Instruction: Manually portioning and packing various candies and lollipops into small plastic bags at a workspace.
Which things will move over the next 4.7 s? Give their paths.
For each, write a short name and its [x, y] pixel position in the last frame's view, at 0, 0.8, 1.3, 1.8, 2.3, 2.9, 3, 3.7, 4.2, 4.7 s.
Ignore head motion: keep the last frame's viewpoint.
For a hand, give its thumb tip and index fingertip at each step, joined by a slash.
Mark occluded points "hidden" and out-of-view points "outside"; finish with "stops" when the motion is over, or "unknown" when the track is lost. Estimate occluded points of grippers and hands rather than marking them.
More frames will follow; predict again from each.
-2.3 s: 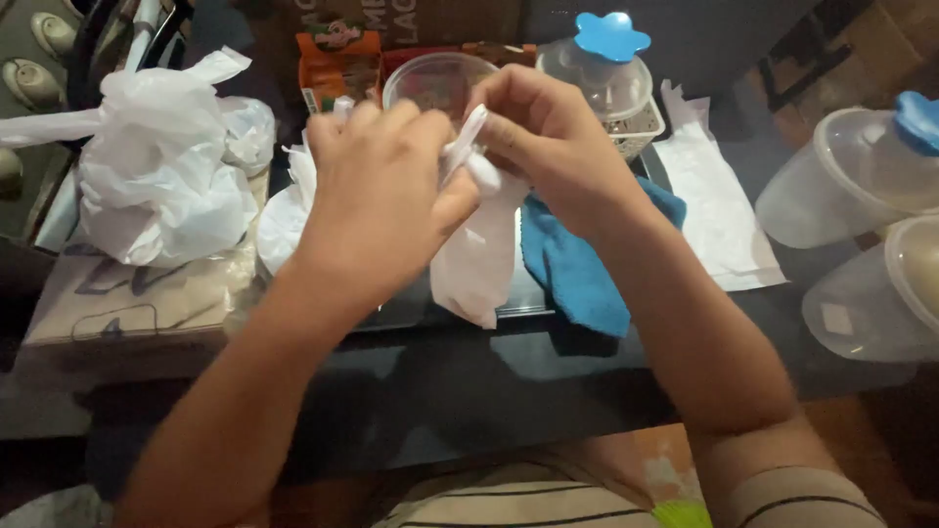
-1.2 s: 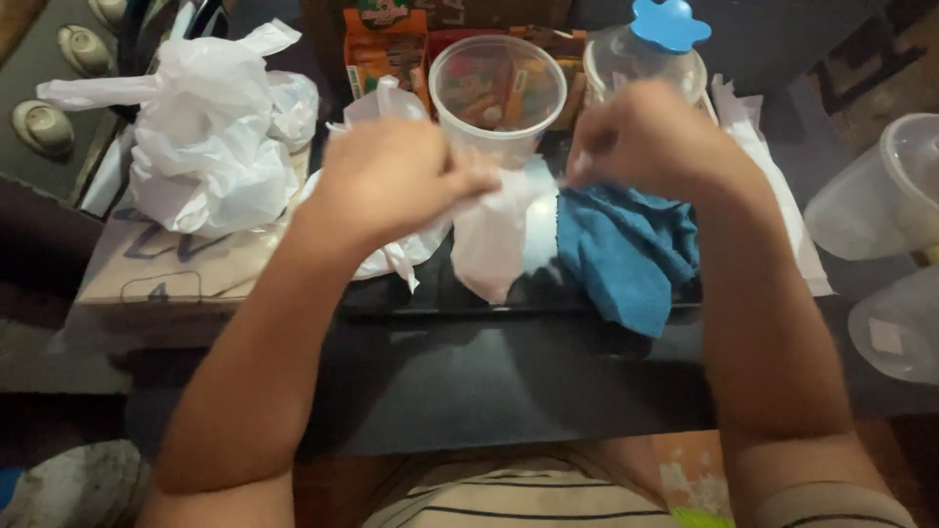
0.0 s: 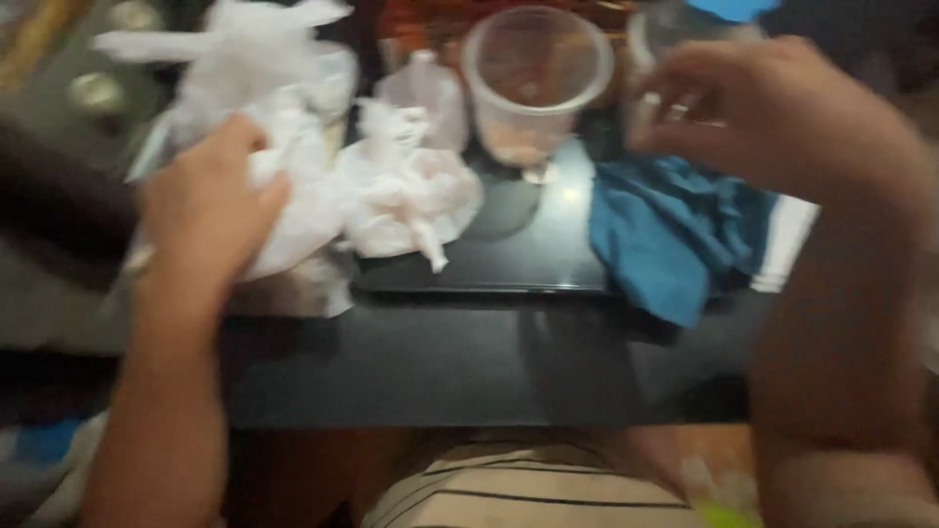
small knotted white plastic bag: [286, 198] [242, 207] stops
small white plastic bag with handles: [789, 235] [803, 175] [932, 180] [607, 185] [600, 204] [659, 228] [691, 196] [665, 94] [537, 227] [530, 225]
left hand: [277, 178]/[261, 153] [634, 295]/[673, 241] [661, 295]/[676, 253] [613, 131]/[578, 20] [621, 138]/[613, 33] [503, 8]/[498, 111] [547, 77]/[549, 138] [522, 92]/[573, 70] [501, 309]/[477, 265] [493, 235]/[468, 228]
right hand: [643, 149]/[643, 112] [754, 254]/[762, 243] outside [647, 183]/[695, 117] [586, 131]/[596, 120] [764, 65]/[718, 110] [763, 99]/[712, 117] [806, 19]/[748, 16] [564, 277]/[588, 241] [555, 246]/[586, 246]

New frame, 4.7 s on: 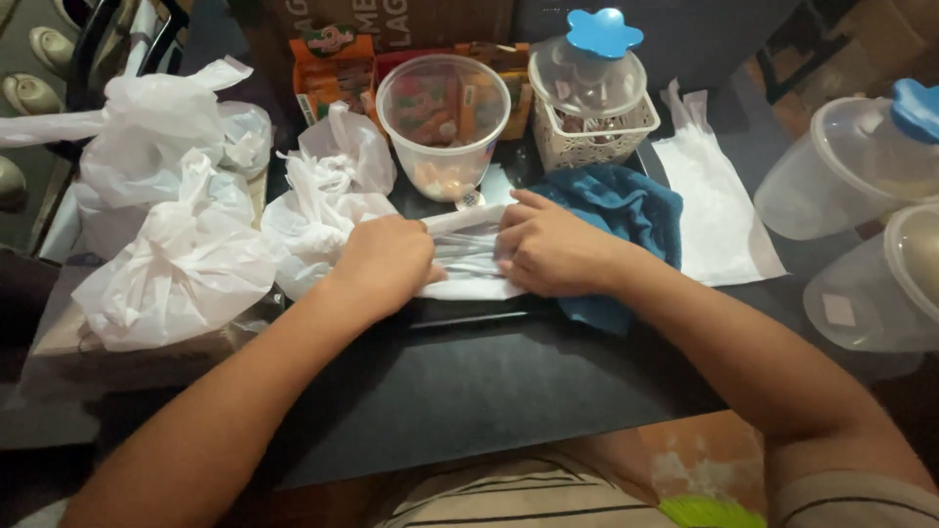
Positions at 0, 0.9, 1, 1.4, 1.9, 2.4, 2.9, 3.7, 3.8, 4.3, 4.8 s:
small white plastic bag with handles: [467, 257] [466, 250] [474, 247] [442, 272] stops
clear plastic candy jar: [443, 126] [445, 117] [451, 120] [432, 162] [426, 156] [394, 150] [425, 169] [412, 168] [400, 157] [425, 176] [391, 155]
wrapped orange candy: hidden hidden hidden hidden hidden hidden hidden hidden [441, 200] [440, 231] [438, 262]
left hand: [437, 268]/[412, 264] [451, 176]/[417, 140] [451, 177]/[411, 159] [450, 232]/[330, 120] [428, 200]/[339, 135] [429, 202]/[313, 127] [422, 202]/[347, 140] [428, 207]/[335, 142] [426, 204]/[321, 136] [417, 202]/[345, 157] [420, 199]/[307, 139]
right hand: [495, 273]/[525, 269] [507, 232]/[500, 234] [521, 198]/[518, 177] [483, 188]/[488, 185] [389, 192]/[382, 179] [489, 190]/[476, 186] [388, 186]/[369, 152] [419, 182]/[421, 186] [454, 178]/[455, 190] [384, 215]/[375, 198] [478, 197]/[448, 191]

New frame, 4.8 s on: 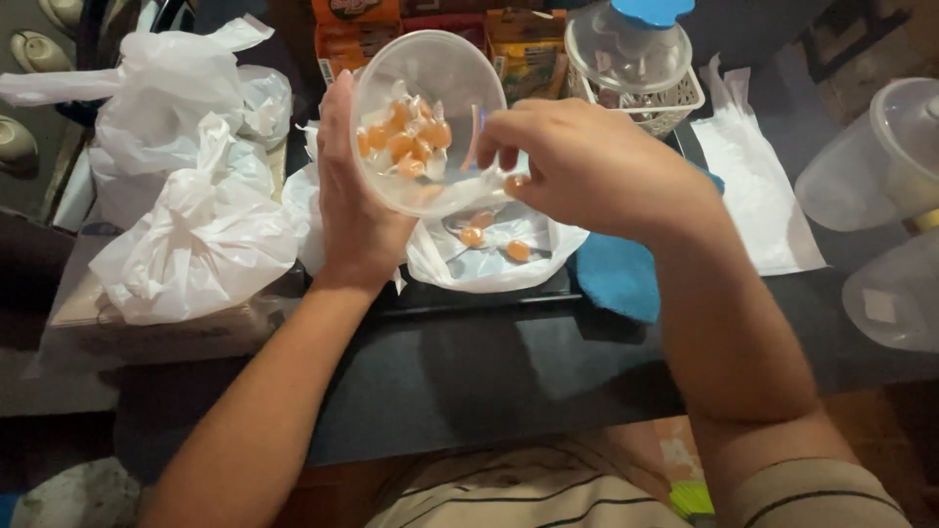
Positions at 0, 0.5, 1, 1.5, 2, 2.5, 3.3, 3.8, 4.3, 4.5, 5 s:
clear plastic candy jar: [425, 123] [458, 145] [457, 140] [457, 143] [455, 140] [435, 128] [435, 123] [443, 133] [466, 146] [427, 116] [413, 112]
left hand: [451, 172]/[341, 101] [452, 173]/[383, 114] [461, 182]/[378, 114] [455, 173]/[381, 117] [460, 181]/[376, 109] [454, 170]/[361, 101] [426, 158]/[375, 97] [455, 174]/[355, 103] [460, 174]/[389, 118] [438, 168]/[348, 93] [427, 164]/[330, 90]
right hand: [518, 170]/[486, 163] [443, 199]/[427, 167] [458, 157]/[429, 147] [434, 156]/[440, 156] [464, 184]/[436, 184] [488, 164]/[481, 163] [501, 176]/[476, 193] [450, 163]/[443, 168] [427, 179]/[419, 178] [469, 155]/[467, 150] [527, 180]/[513, 187]

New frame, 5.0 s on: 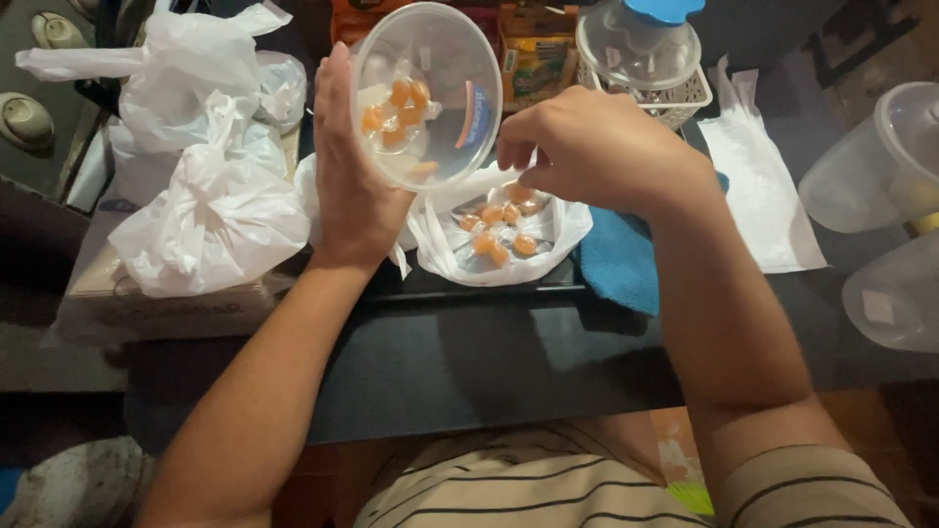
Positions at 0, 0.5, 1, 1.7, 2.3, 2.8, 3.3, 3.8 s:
clear plastic candy jar: [423, 97] [485, 147] [444, 114] [481, 144] [476, 135] [436, 113] [469, 132] [475, 134]
left hand: [435, 150]/[344, 71] [484, 187]/[423, 115] [452, 156]/[374, 82] [464, 162]/[421, 111] [472, 158]/[427, 103] [457, 147]/[389, 82] [457, 148]/[424, 100] [469, 162]/[430, 100]
right hand: [532, 167]/[518, 174] [464, 169]/[422, 111] [484, 177]/[484, 162] [443, 160]/[441, 152] [452, 177]/[448, 157] [504, 166]/[478, 148] [452, 181]/[429, 125] [460, 174]/[428, 129]

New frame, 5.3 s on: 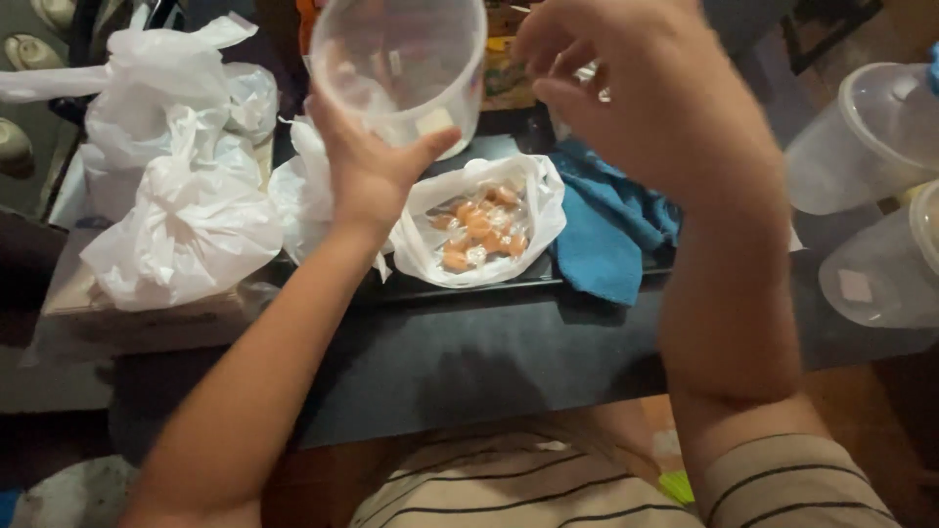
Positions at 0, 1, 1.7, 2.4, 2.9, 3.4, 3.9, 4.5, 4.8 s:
small white plastic bag with handles: [478, 220] [502, 221] [566, 229] [552, 243] [557, 239] [518, 221] [503, 243] [471, 244] [318, 78]
clear plastic candy jar: [402, 70] [450, 83] stops
left hand: [459, 134]/[327, 57] [421, 221]/[419, 215] [540, 85]/[537, 87] [552, 183]/[582, 49] [552, 129]/[538, 148] [516, 132]/[516, 168] [487, 189]/[417, 204] [459, 185]/[461, 184] [294, 51]/[270, 40]
right hand: [543, 81]/[527, 67] [578, 171]/[579, 171] [541, 121]/[556, 125] [564, 127]/[568, 125] [600, 109]/[579, 124] [528, 163]/[555, 133] [552, 216]/[548, 210] [540, 178]/[543, 183] [527, 206]/[524, 199]

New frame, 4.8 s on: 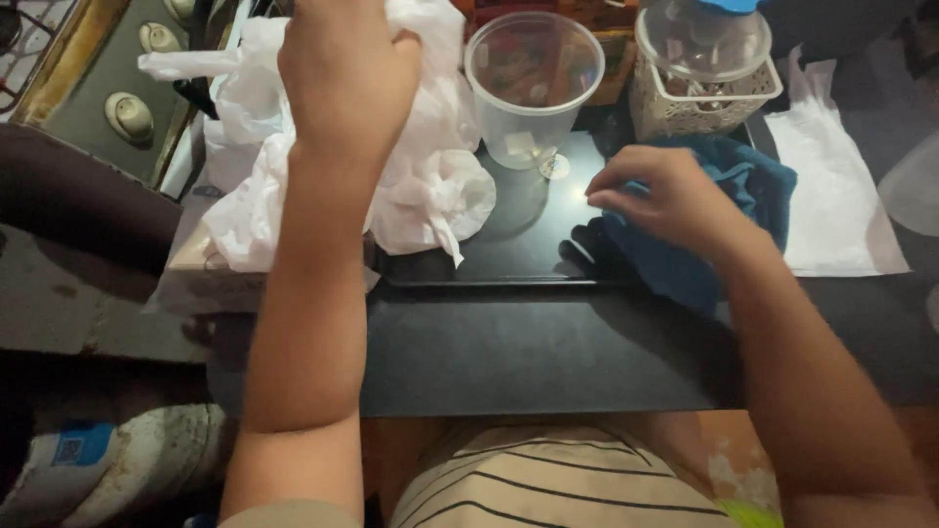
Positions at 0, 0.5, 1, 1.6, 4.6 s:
clear plastic candy jar: [531, 88] [531, 88] [547, 73] [597, 104] outside
left hand: [389, 43]/[369, 32] [420, 91]/[409, 11] [532, 141]/[540, 84] [584, 179]/[556, 31] [748, 172]/[788, 114]
right hand: [594, 203]/[592, 196] [583, 218]/[583, 207] [646, 201]/[652, 185] [673, 9]/outside outside

